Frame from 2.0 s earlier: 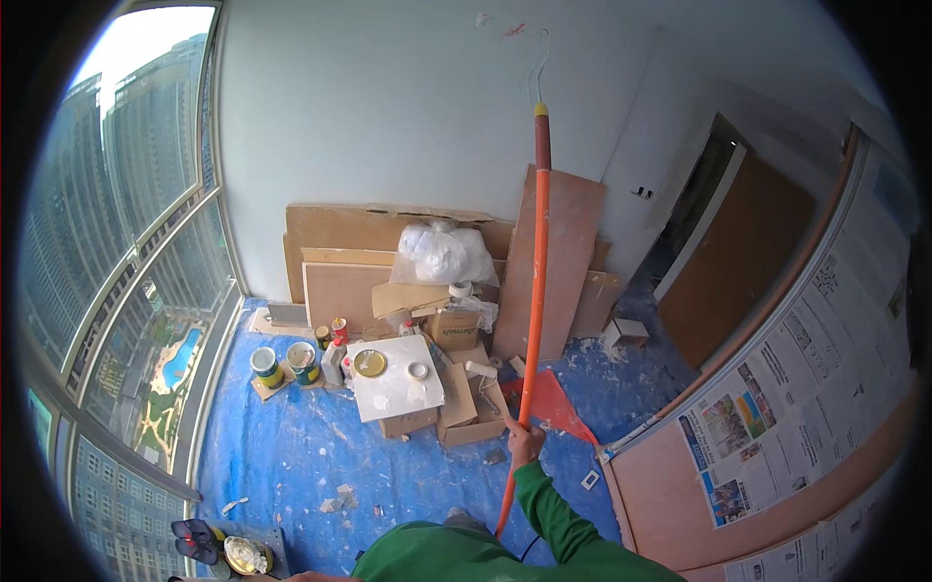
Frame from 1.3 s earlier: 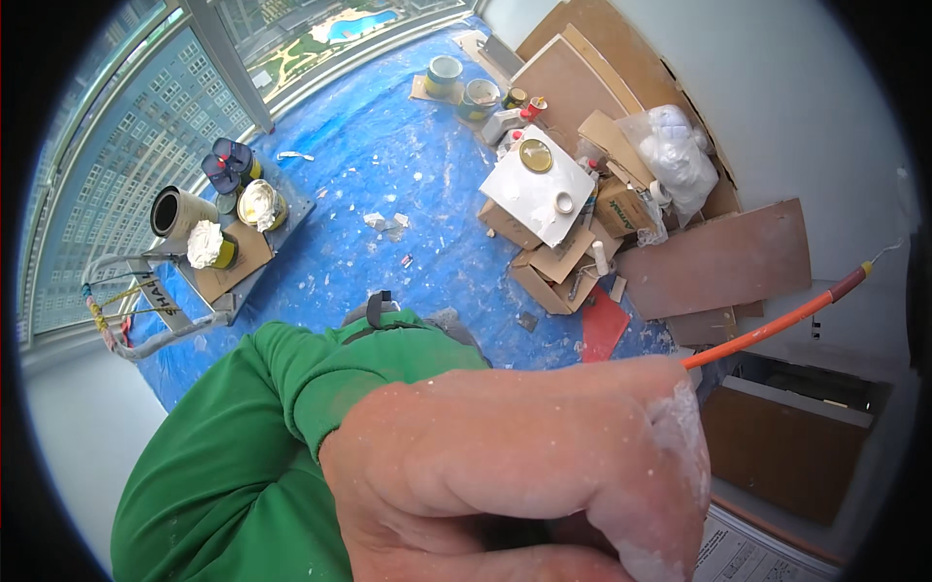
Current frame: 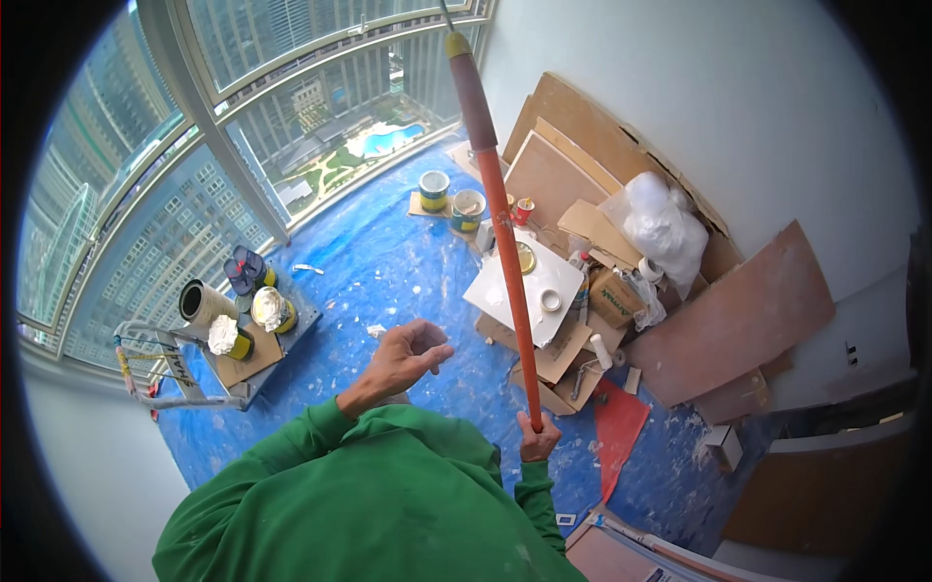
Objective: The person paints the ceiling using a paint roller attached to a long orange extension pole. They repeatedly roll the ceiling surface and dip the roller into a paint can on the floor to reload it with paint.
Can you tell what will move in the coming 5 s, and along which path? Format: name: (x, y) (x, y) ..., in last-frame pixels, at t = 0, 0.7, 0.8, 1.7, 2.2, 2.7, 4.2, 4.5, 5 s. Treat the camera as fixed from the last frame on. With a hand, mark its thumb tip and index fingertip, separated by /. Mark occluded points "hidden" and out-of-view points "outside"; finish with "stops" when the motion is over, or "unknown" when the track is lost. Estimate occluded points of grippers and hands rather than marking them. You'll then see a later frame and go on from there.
paint roller on long orange extension pole: (508, 255) (448, 280) (458, 271) (480, 233) (491, 246) (516, 223) (538, 318) (532, 318) (524, 308)
left hand: (451, 354)/(448, 342) (445, 249)/(437, 258) (443, 226)/(435, 236) (475, 236)/(474, 243) (466, 225)/(467, 229) (469, 205)/(471, 210) (489, 239)/(489, 242) (486, 242)/(486, 245) (486, 250)/(488, 256)
right hand: (523, 413)/(530, 427) (558, 430)/(570, 434) (575, 447)/(588, 451) (521, 285)/(533, 301) (520, 261)/(533, 272) (569, 212)/(584, 215) (589, 398)/(596, 399) (585, 401)/(594, 397) (580, 408)/(583, 412)

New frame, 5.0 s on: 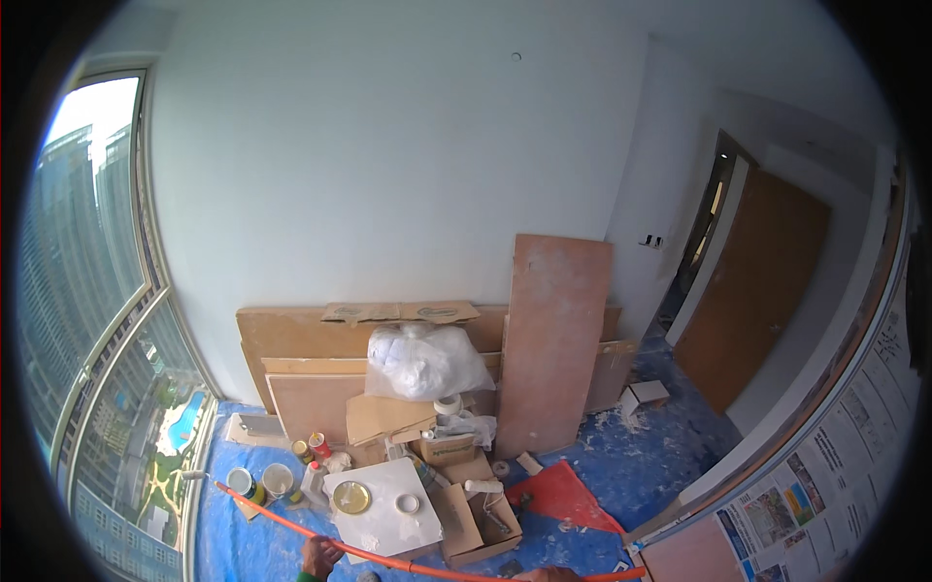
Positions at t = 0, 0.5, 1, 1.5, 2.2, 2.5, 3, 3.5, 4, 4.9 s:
paint roller on long orange extension pole: (393, 563) (402, 567) (371, 558) (304, 501) (236, 432) (223, 416) (235, 434) (222, 422) (254, 456) (226, 419)
left hand: (322, 537)/(329, 539) (337, 537)/(343, 542) (344, 542)/(346, 546) (308, 497)/(315, 501) (240, 449)/(245, 450) (233, 440)/(239, 442) (246, 455)/(251, 457) (227, 450)/(230, 450) (262, 467)/(268, 472) (228, 447)/(233, 447)
right hand: outside/(518, 581) outside outside (418, 533)/(430, 523) (229, 399)/(229, 389) (200, 368)/(198, 361) (205, 390)/(203, 385) (201, 379)/(194, 376) (240, 421)/(243, 408) (196, 382)/(193, 377)

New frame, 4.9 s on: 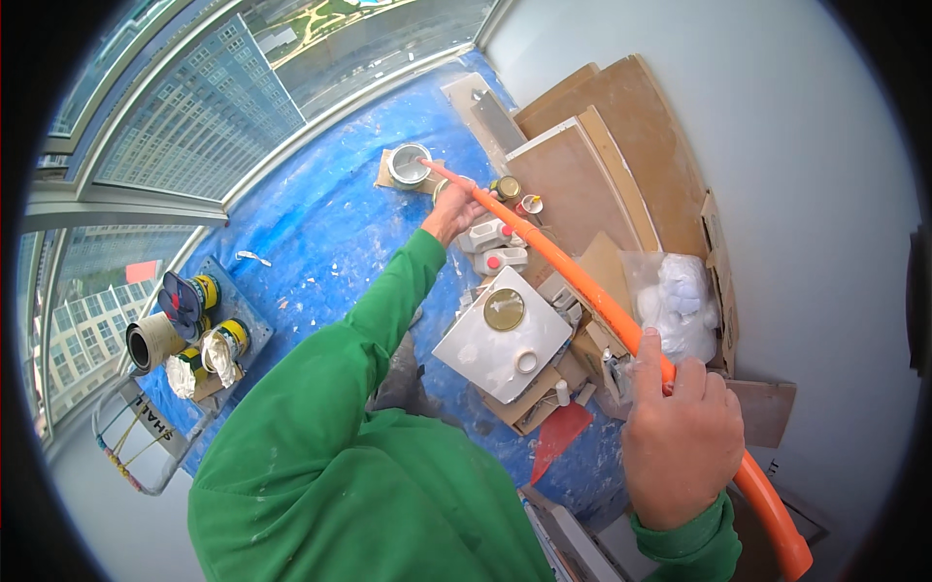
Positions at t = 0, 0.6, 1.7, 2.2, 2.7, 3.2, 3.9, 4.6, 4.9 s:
paint roller on long orange extension pole: (550, 252) (525, 269) (531, 327) (529, 393) (509, 410) (478, 400) (460, 439) (490, 454) (587, 468)
left hand: (472, 181)/(476, 182) (465, 199)/(468, 199) (466, 221)/(473, 226) (455, 253)/(460, 258) (463, 284)/(465, 286) (456, 318)/(457, 322) (446, 360)/(446, 361) (492, 458)/(486, 452) (560, 496)/(554, 488)
right hand: (655, 378)/(657, 342) (624, 388)/(627, 357) (595, 450)/(608, 433) (588, 494)/(600, 484) (555, 514)/(563, 505) (517, 527)/(522, 521) (487, 530)/(492, 527) (446, 549)/(444, 545) (497, 548)/(493, 546)

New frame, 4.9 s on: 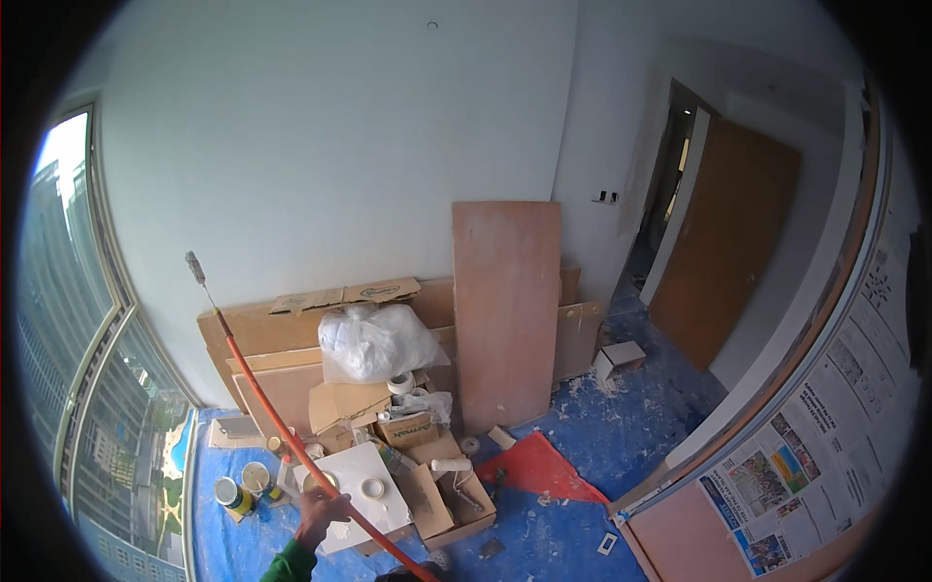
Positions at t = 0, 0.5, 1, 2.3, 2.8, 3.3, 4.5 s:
paint roller on long orange extension pole: (303, 458) (491, 282) (546, 252) (563, 175) (573, 140) (557, 194) (565, 254)
left hand: (344, 497)/(341, 499) (504, 309)/(500, 309) (549, 245)/(546, 251) (563, 161)/(559, 168) (569, 122)/(567, 132) (556, 181)/(554, 194) (575, 266)/(573, 279)
right hand: outside (548, 514)/(546, 525) (588, 460)/(585, 476) (580, 324)/(577, 337) (586, 250)/(583, 265) (580, 363)/(578, 370) (596, 452)/(598, 443)

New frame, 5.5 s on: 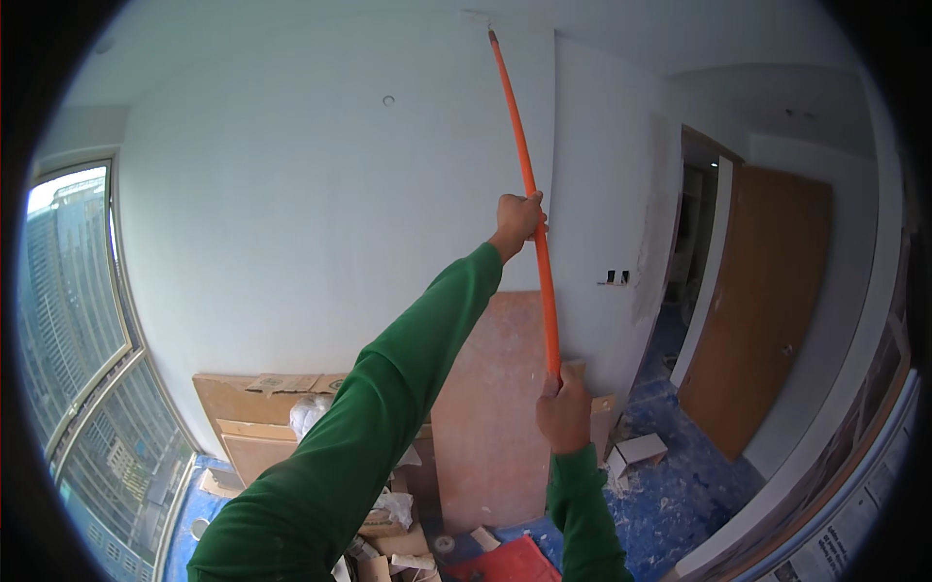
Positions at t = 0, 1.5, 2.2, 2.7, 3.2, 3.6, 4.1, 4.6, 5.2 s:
paint roller on long orange extension pole: (539, 226) (511, 364) (535, 266) (547, 227) (530, 324) (522, 377) (522, 399) (529, 380) (548, 295)
left hand: (540, 193)/(541, 213) (518, 359)/(518, 376) (541, 243)/(540, 259) (549, 200)/(548, 217) (530, 282)/(532, 301) (529, 375)/(530, 392) (530, 405)/(532, 419) (532, 351)/(534, 366) (546, 235)/(546, 251)
right hand: (552, 375)/(553, 369) outside/(529, 580) (552, 449)/(556, 440) (560, 375)/(566, 365) (546, 526)/(554, 518) outside outside outside (565, 504)/(564, 500)

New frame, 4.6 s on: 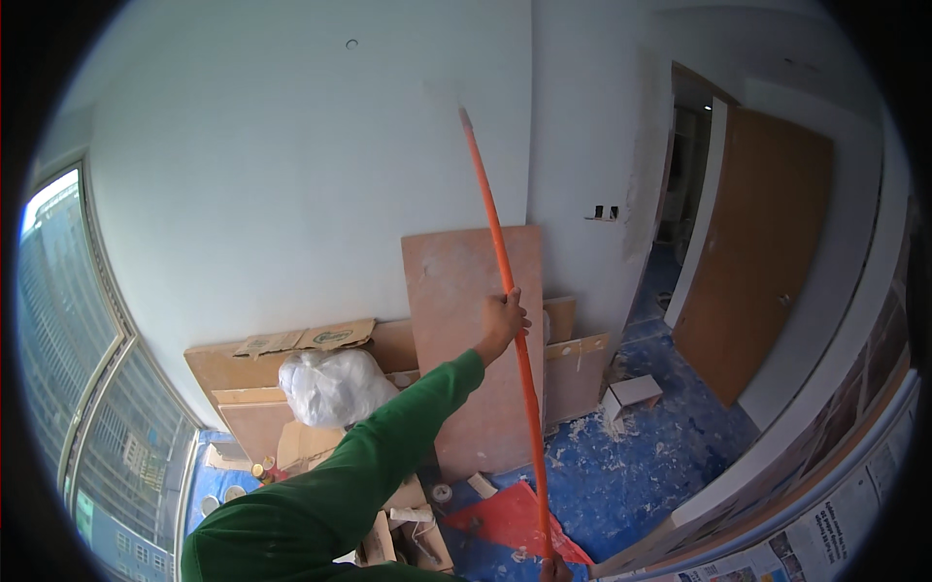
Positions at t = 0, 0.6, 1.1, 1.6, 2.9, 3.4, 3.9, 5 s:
paint roller on long orange extension pole: (515, 320) (531, 226) (541, 158) (530, 262) (435, 308) (449, 309) (443, 314) (436, 350)
left hand: (518, 288)/(521, 305) (527, 163)/(528, 180) (538, 108)/(538, 124) (524, 204)/(527, 220) (419, 295)/(444, 318) (449, 292)/(454, 316) (438, 269)/(448, 290) (431, 328)/(441, 349)
right hand: (547, 562)/(550, 551) (557, 457)/(556, 451) (569, 356)/(568, 356) (564, 507)/(565, 498) outside/(509, 580) (484, 567)/(474, 565) (481, 558)/(484, 552) outside

